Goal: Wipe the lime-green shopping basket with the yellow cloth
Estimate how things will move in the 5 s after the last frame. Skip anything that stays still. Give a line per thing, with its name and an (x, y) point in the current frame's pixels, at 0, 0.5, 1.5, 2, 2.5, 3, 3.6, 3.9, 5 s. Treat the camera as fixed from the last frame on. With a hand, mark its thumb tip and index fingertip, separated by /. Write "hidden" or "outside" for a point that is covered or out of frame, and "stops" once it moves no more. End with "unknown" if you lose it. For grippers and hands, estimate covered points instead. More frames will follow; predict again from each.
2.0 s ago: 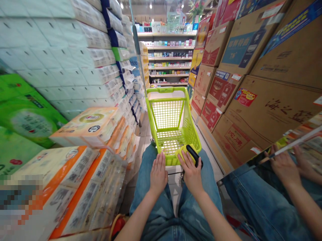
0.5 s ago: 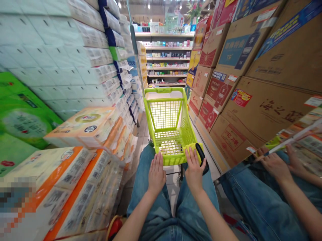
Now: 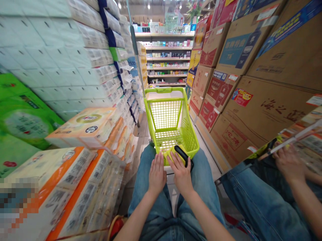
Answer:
yellow cloth with dark backing: (179, 156) (200, 155) (198, 155) (178, 157) (196, 155) (182, 156) (183, 158) (180, 157) (188, 157)
right hand: (177, 169)/(167, 156) (195, 166)/(190, 148) (193, 167)/(186, 149) (177, 169)/(166, 156) (191, 166)/(184, 150) (180, 169)/(170, 156) (177, 168)/(170, 153) (179, 169)/(167, 157) (187, 169)/(176, 156)

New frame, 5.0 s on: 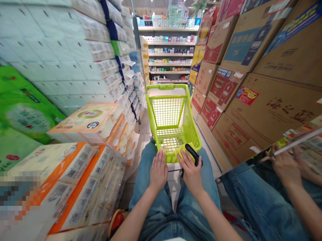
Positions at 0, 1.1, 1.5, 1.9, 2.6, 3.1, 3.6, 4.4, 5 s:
yellow cloth with dark backing: (190, 155) (197, 153) (190, 156) (180, 155) (188, 155) (194, 153) (188, 154) (201, 153) (192, 153)
right hand: (188, 167)/(178, 154) (194, 165)/(185, 152) (183, 166)/(177, 151) (176, 166)/(167, 154) (182, 165)/(174, 150) (192, 165)/(183, 150) (181, 164)/(174, 150) (195, 164)/(189, 147) (191, 165)/(181, 151)

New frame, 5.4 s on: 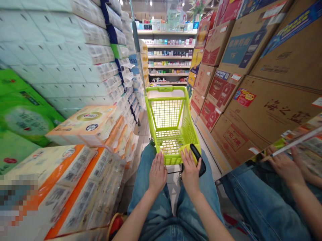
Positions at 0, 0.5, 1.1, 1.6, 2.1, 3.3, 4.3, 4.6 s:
lime-green shopping basket cart: (171, 127) (170, 126) (170, 126) (171, 126) (170, 126) (170, 127) (173, 110) (175, 111)
yellow cloth with dark backing: (193, 156) (190, 154) (176, 157) (201, 153) (177, 157) (198, 148) (170, 129) (166, 129)
left hand: (163, 166)/(163, 155) (163, 166)/(163, 155) (164, 167)/(163, 155) (163, 167)/(163, 155) (163, 167)/(163, 155) (163, 163)/(159, 152) (153, 124)/(144, 117) (151, 122)/(145, 114)
right hand: (186, 166)/(180, 150) (188, 167)/(178, 153) (172, 167)/(164, 154) (198, 165)/(188, 151) (172, 167)/(165, 154) (194, 155)/(186, 150) (162, 133)/(159, 127) (158, 132)/(156, 126)

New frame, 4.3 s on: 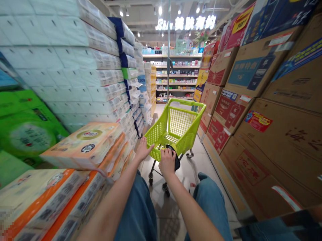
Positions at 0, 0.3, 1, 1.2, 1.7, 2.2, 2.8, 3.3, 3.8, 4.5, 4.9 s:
lime-green shopping basket cart: (176, 131) (179, 132) (182, 142) (184, 145) (185, 146) (183, 150) (182, 147) stops
yellow cloth with dark backing: (171, 153) (167, 153) (149, 161) (146, 167) (149, 168) (179, 160) (158, 168) (193, 158) (160, 168) (177, 160) (171, 161)
left hand: (153, 144)/(146, 136) (152, 141)/(147, 132) (142, 146)/(143, 136) (140, 150)/(141, 140) (141, 152)/(141, 141) (145, 175)/(146, 162) (146, 184)/(143, 168) stops
right hand: (163, 157)/(160, 151) (158, 155)/(156, 148) (138, 166)/(142, 155) (135, 173)/(139, 161) (136, 176)/(140, 162) (177, 168)/(168, 160) (149, 178)/(142, 168) (186, 166)/(178, 154) (154, 177)/(146, 168) (169, 168)/(161, 159) (170, 169)/(160, 161)

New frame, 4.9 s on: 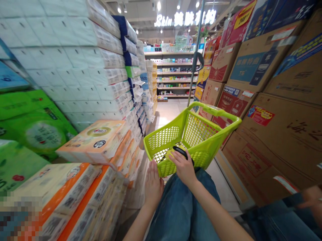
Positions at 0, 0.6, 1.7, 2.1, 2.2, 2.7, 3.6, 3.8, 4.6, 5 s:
yellow cloth with dark backing: (179, 155) (202, 150) (192, 155) (174, 160) (186, 154) (170, 163) (174, 159) (195, 153) (194, 153) (172, 163)
right hand: (178, 162)/(169, 155) (192, 150)/(186, 149) (185, 163)/(178, 148) (172, 170)/(161, 158) (184, 166)/(174, 153) (162, 170)/(155, 159) (170, 168)/(160, 158) (190, 164)/(179, 151) (190, 164)/(180, 151) (164, 171)/(157, 159)

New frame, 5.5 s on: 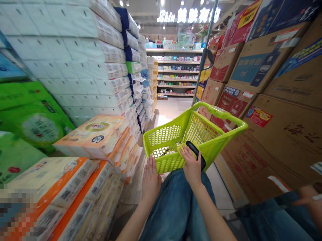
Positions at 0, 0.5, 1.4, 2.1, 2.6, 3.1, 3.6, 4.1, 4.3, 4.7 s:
yellow cloth with dark backing: (193, 153) (174, 158) (184, 154) (179, 155) (168, 160) (191, 154) (173, 157) (192, 152) (191, 153) (169, 159)
right hand: (187, 163)/(178, 148) (171, 167)/(161, 155) (181, 166)/(171, 153) (177, 165)/(167, 153) (161, 168)/(155, 156) (185, 163)/(177, 149) (170, 167)/(160, 156) (187, 161)/(178, 148) (183, 159)/(176, 148) (156, 167)/(153, 156)

